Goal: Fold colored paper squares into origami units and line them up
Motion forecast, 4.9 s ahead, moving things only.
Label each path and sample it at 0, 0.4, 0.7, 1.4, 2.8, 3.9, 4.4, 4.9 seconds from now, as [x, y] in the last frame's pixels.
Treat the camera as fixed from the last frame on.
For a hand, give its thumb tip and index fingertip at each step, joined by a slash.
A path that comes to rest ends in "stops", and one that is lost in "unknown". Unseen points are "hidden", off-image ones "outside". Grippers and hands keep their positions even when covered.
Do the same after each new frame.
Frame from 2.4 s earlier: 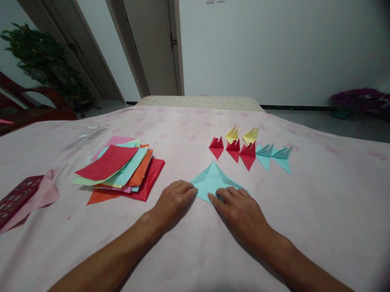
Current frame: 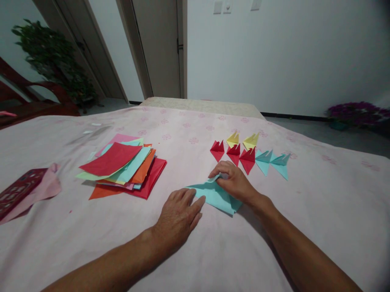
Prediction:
light blue folded paper: [214, 195] [213, 196] [213, 196] [214, 196] [224, 201] [218, 192] [217, 191] [217, 187]
left hand: [199, 213]/[207, 199] [198, 211]/[206, 199] [196, 210]/[204, 198] [205, 213]/[203, 191] [215, 221]/[228, 206] [197, 199]/[201, 197] [193, 195]/[196, 196] [196, 197]/[196, 199]
right hand: [220, 179]/[211, 179] [223, 184]/[215, 187] [222, 188]/[216, 192] [227, 189]/[216, 192] [227, 184]/[221, 182] [241, 207]/[219, 195] [245, 215]/[220, 194] [235, 207]/[217, 201]

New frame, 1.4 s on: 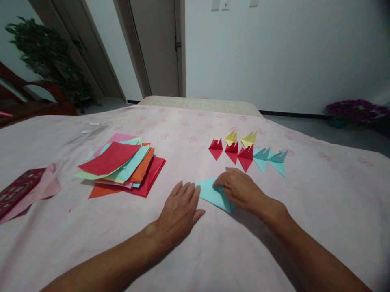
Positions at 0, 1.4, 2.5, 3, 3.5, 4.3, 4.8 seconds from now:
light blue folded paper: [212, 193] [222, 198] [216, 189] [215, 188] [215, 184] [216, 183] [214, 182]
left hand: [203, 210]/[201, 188] [213, 217]/[225, 203] [195, 196]/[199, 194] [191, 192]/[195, 193] [194, 195]/[195, 196] [192, 192]/[190, 192] [201, 214]/[212, 203]
right hand: [225, 186]/[214, 189] [225, 181]/[219, 179] [239, 203]/[217, 192] [243, 211]/[218, 191] [233, 204]/[215, 198] [228, 193]/[237, 203] [230, 194]/[235, 200]

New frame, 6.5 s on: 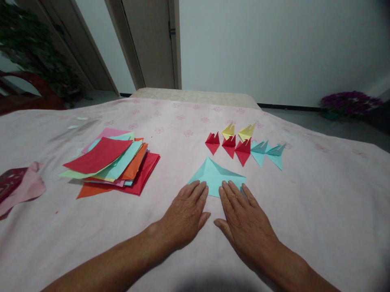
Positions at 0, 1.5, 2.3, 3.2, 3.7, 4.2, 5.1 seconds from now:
light blue folded paper: [213, 178] [216, 178] [221, 177] [219, 178] [219, 181] stops
left hand: [210, 214]/[211, 190] [201, 215]/[209, 195] [193, 165]/[198, 158] [200, 192]/[208, 183] [199, 189]/[208, 180] [196, 183]/[200, 176] [207, 193]/[208, 173]
right hand: [216, 215]/[217, 190] [233, 212]/[226, 189] [231, 168]/[232, 160] [223, 167]/[217, 162] [221, 168]/[212, 166] [221, 171]/[212, 172] [236, 177]/[225, 179]

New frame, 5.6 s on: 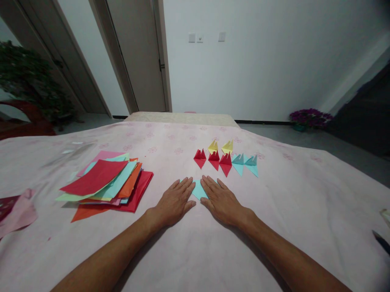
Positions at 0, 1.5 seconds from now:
left hand: [195, 204]/[197, 185] [186, 198]/[190, 190]
right hand: [202, 200]/[200, 183] [215, 192]/[207, 192]

